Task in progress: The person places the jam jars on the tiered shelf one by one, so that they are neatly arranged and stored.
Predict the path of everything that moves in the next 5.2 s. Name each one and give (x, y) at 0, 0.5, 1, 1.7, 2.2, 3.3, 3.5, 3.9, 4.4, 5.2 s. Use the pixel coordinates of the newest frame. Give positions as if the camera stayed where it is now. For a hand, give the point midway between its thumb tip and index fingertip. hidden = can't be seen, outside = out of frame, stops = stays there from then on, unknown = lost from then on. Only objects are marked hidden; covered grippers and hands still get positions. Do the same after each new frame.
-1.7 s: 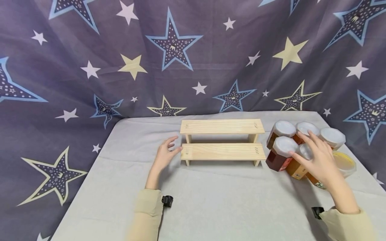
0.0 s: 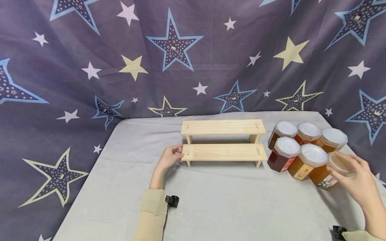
amber jar with yellowish lid and floral label: (331, 171) (332, 171) (334, 170) (344, 163) (350, 159) (327, 140) (316, 136) (297, 130) (274, 125) (237, 118)
right hand: (329, 161) (327, 161) (332, 161) (341, 150) (345, 145) (326, 129) (315, 126) (294, 119) (269, 114) (229, 108)

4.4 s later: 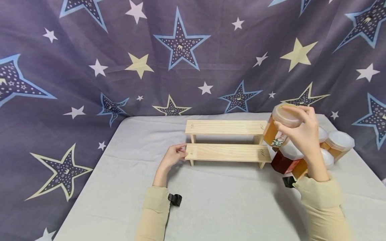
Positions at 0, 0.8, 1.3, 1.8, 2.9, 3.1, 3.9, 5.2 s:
amber jar with yellowish lid and floral label: (280, 126) (243, 119) (224, 116) (212, 114) (204, 113) stops
right hand: (275, 115) (235, 108) (215, 106) (201, 105) (195, 105) (198, 105) (216, 114) (256, 132)

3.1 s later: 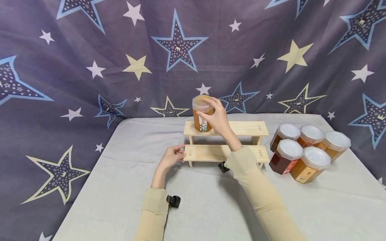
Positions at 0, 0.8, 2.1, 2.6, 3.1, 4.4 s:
right hand: (196, 106) (214, 115) (254, 133) (272, 138) (288, 143) (304, 153)

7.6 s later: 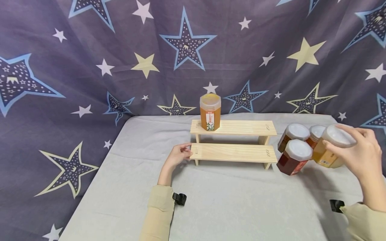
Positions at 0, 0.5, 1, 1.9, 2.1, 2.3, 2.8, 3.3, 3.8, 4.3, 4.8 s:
amber jar with white lid and orange label: (332, 147) (333, 140) (324, 132) (289, 123) (279, 120) (270, 118) (253, 114) (242, 114) (234, 114) stops
right hand: (328, 135) (328, 129) (318, 121) (283, 112) (273, 110) (264, 108) (245, 104) (234, 103) (226, 104) (224, 104) (229, 105)

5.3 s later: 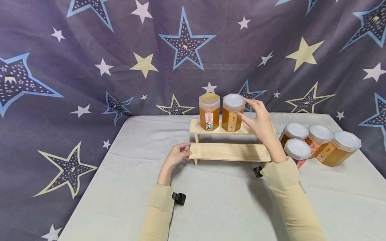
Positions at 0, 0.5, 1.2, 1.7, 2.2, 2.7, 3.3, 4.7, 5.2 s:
right hand: (237, 107) (247, 112) (259, 124) (273, 133) (283, 139) (286, 144) (285, 146) (287, 146) (292, 139)

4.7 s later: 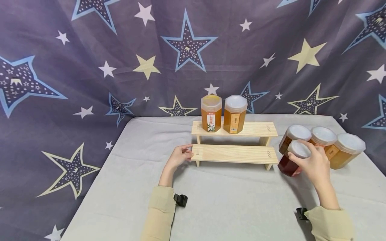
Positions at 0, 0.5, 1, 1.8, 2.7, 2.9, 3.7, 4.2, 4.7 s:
dark red jam jar with white lid: (294, 159) (297, 152) (289, 142) (277, 126) (264, 118) (261, 117) (256, 116) stops
right hand: (290, 147) (294, 141) unknown

